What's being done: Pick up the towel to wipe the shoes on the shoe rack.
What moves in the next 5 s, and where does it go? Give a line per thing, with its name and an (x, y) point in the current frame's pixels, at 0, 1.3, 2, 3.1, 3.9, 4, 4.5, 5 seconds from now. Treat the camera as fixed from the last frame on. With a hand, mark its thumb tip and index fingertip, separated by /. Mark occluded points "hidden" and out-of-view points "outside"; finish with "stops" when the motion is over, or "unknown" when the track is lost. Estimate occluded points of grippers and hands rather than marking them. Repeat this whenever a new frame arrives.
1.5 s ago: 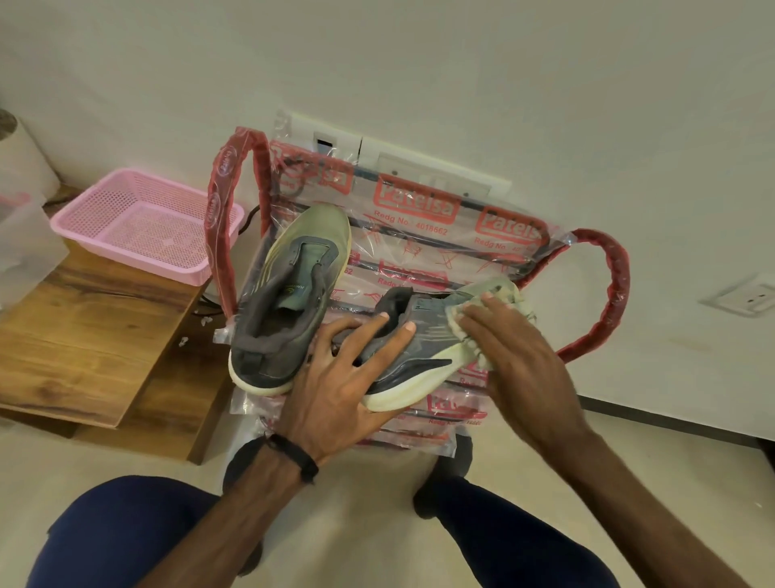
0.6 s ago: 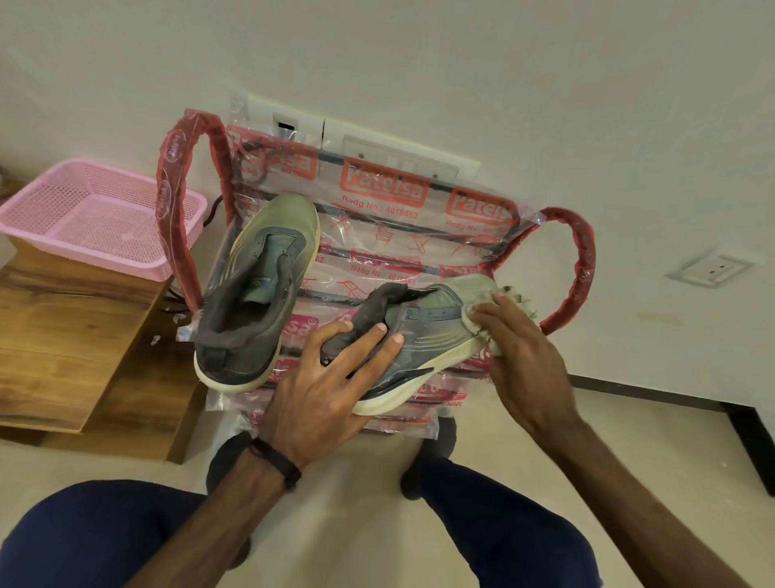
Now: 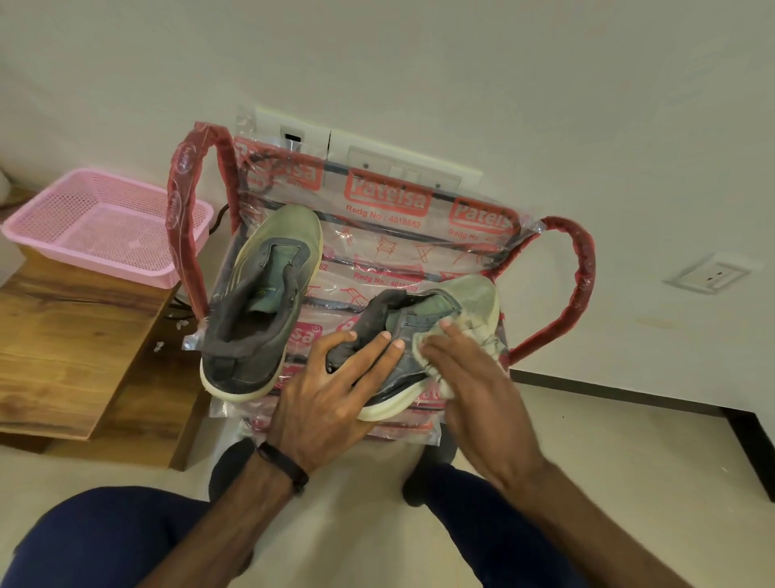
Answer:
grey-green sneaker: (413, 337) (412, 336) (409, 333) (413, 332) (416, 328) (412, 325) (410, 312) (407, 308)
white checked towel: (454, 348) (443, 345) (427, 341) (423, 341) (446, 335) (417, 351) (392, 344) (413, 334)
left hand: (380, 387)/(387, 339) (388, 389)/(381, 335) (394, 388)/(357, 312) (399, 385)/(361, 310) (397, 407)/(385, 335) (392, 400)/(378, 328) (385, 375)/(368, 307) (400, 382)/(349, 294)
right hand: (457, 394)/(432, 347) (448, 393)/(420, 347) (437, 385)/(403, 350) (428, 387)/(387, 358) (442, 365)/(418, 326) (421, 400)/(388, 358) (408, 390)/(370, 360) (423, 373)/(399, 328)

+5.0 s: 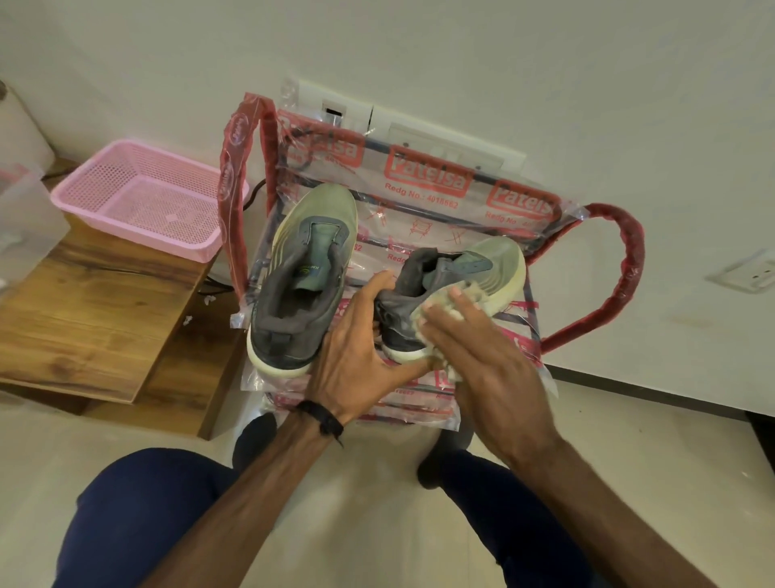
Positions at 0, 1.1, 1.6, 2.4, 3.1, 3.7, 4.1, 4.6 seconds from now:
grey-green sneaker: (448, 291) (471, 300) (480, 301) (542, 310) (548, 317) (539, 321) (542, 313) (548, 323)
white checked towel: (452, 318) (459, 365) (476, 342) (544, 345) (546, 369) (546, 376) (535, 374) (576, 370)
left hand: (438, 364)/(389, 274) (428, 313)/(420, 314) (431, 303)/(422, 307) (540, 285)/(527, 291) (535, 292)/(520, 306) (523, 295)/(513, 308) (529, 298)/(517, 309) (547, 315)/(531, 327)
right hand: (460, 356)/(438, 311) (453, 398)/(446, 345) (462, 363)/(472, 325) (547, 368)/(553, 317) (531, 394)/(544, 349) (538, 381)/(552, 345) (531, 381)/(542, 343) (575, 357)/(579, 340)

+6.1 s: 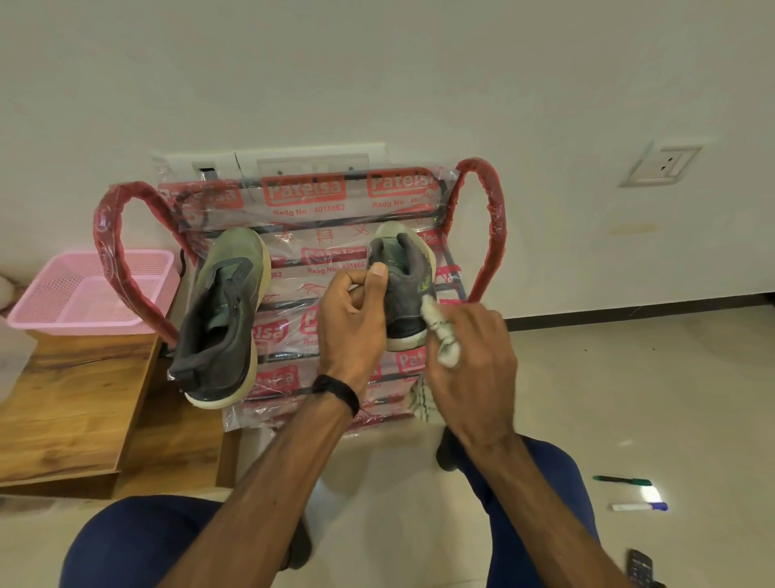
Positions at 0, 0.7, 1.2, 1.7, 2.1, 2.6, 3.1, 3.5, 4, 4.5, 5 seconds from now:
grey-green sneaker: (403, 282) (413, 275) (407, 285) (393, 292) (374, 292) (378, 289) (377, 293) (381, 297) (379, 295) (367, 287) (347, 298)
white checked towel: (441, 337) (458, 317) (439, 344) (425, 342) (381, 350) (410, 329) (395, 367) (426, 374) (409, 367) (411, 332) (363, 365)
left hand: (381, 265)/(385, 283) (420, 273)/(419, 294) (405, 286)/(401, 304) (369, 308)/(374, 317) (333, 307)/(344, 314) (363, 307)/(367, 316) (353, 314)/(356, 322) (364, 315)/(365, 327) (355, 317)/(358, 326) (308, 294)/(325, 305) (324, 339)/(311, 304)
right hand: (432, 326)/(442, 306) (456, 301)/(463, 294) (430, 335)/(437, 310) (419, 332)/(419, 300) (377, 349)/(370, 318) (402, 315)/(412, 303) (396, 373)/(392, 340) (424, 377)/(415, 351) (418, 385)/(403, 344) (402, 318)/(406, 291) (363, 375)/(347, 337)

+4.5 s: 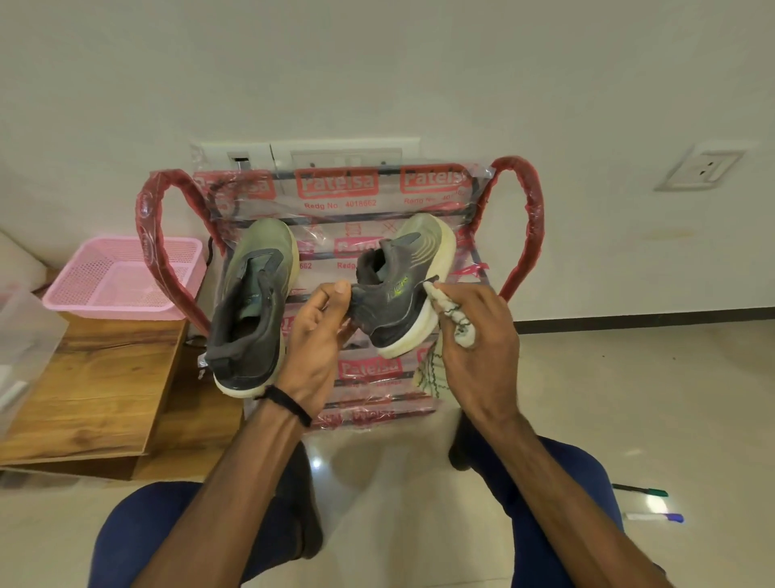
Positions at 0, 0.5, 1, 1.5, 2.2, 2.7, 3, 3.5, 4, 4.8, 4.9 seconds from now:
grey-green sneaker: (403, 282) (383, 293) (373, 296) (396, 326) (385, 324) (392, 328) (399, 331) (405, 333) (385, 293) (387, 303) (388, 303)
white checked towel: (446, 330) (395, 361) (428, 335) (425, 320) (435, 315) (444, 311) (467, 297) (456, 334) (437, 293) (406, 326) (422, 315)
left hand: (344, 288)/(360, 300) (359, 333)/(346, 297) (386, 369)/(333, 289) (364, 414)/(359, 327) (370, 393)/(371, 322) (370, 401)/(370, 341) (373, 404)/(374, 347) (374, 409)/(376, 357) (349, 366)/(363, 318) (342, 374)/(361, 319) (346, 372)/(364, 320)
right hand: (438, 316)/(442, 288) (394, 371)/(380, 332) (421, 295)/(415, 271) (403, 349)/(394, 316) (437, 354)/(401, 306) (426, 354)/(401, 324) (455, 331)/(436, 309) (447, 380)/(411, 342) (433, 324)/(413, 287) (427, 354)/(405, 316) (441, 341)/(419, 305)

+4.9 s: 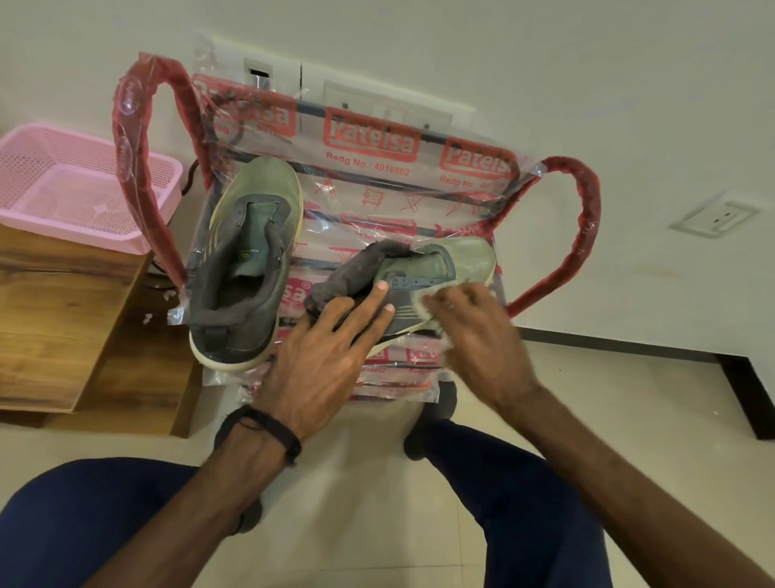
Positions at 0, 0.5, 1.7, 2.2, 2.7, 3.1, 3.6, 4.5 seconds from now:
grey-green sneaker: (406, 289) (404, 286) (401, 283) (405, 282) (401, 280) (405, 278) (400, 274) (396, 273)
white checked towel: (436, 309) (457, 304) (458, 313) (469, 311) (444, 304) (465, 301) (436, 297) (412, 292)
right hand: (450, 340)/(436, 297) (460, 327)/(455, 286) (450, 335)/(455, 291) (458, 326)/(468, 286) (439, 337)/(437, 296) (450, 317)/(453, 283) (437, 315)/(434, 282) (415, 310)/(404, 280)

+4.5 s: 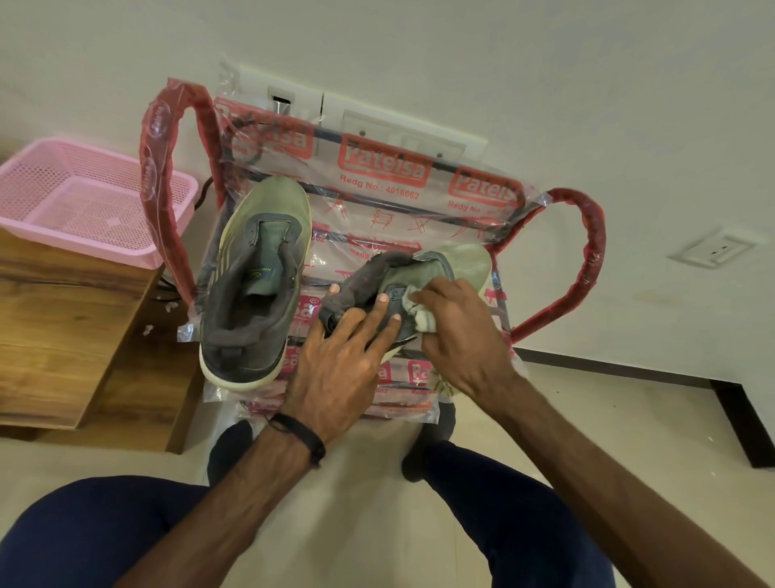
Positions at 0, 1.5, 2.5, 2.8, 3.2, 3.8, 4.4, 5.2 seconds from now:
white checked towel: (423, 315) (442, 325) (420, 341) (450, 317) (444, 318) (443, 334) (461, 316) (450, 332)
right hand: (425, 333)/(415, 303) (447, 341)/(434, 309) (428, 360)/(411, 324) (446, 340)/(436, 306) (444, 339)/(430, 307) (445, 336)/(439, 304) (455, 332)/(446, 300) (452, 332)/(451, 295)

